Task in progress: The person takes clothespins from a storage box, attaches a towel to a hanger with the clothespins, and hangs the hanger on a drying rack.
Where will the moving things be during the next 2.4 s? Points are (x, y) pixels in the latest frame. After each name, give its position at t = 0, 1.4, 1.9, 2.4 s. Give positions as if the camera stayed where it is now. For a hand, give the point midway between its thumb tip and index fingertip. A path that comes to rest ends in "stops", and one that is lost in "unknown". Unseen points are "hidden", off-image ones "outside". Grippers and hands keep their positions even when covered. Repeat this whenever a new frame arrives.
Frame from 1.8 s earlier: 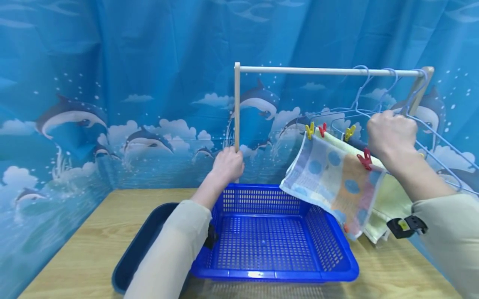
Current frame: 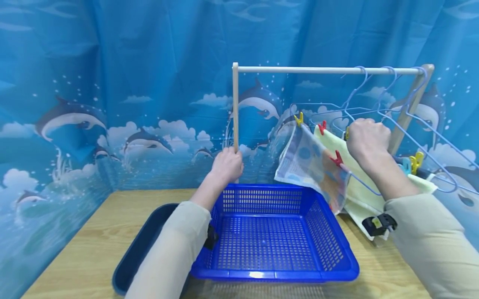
blue hanger with clipped polka-dot towel: (323, 162) (323, 160) (333, 164) (335, 164)

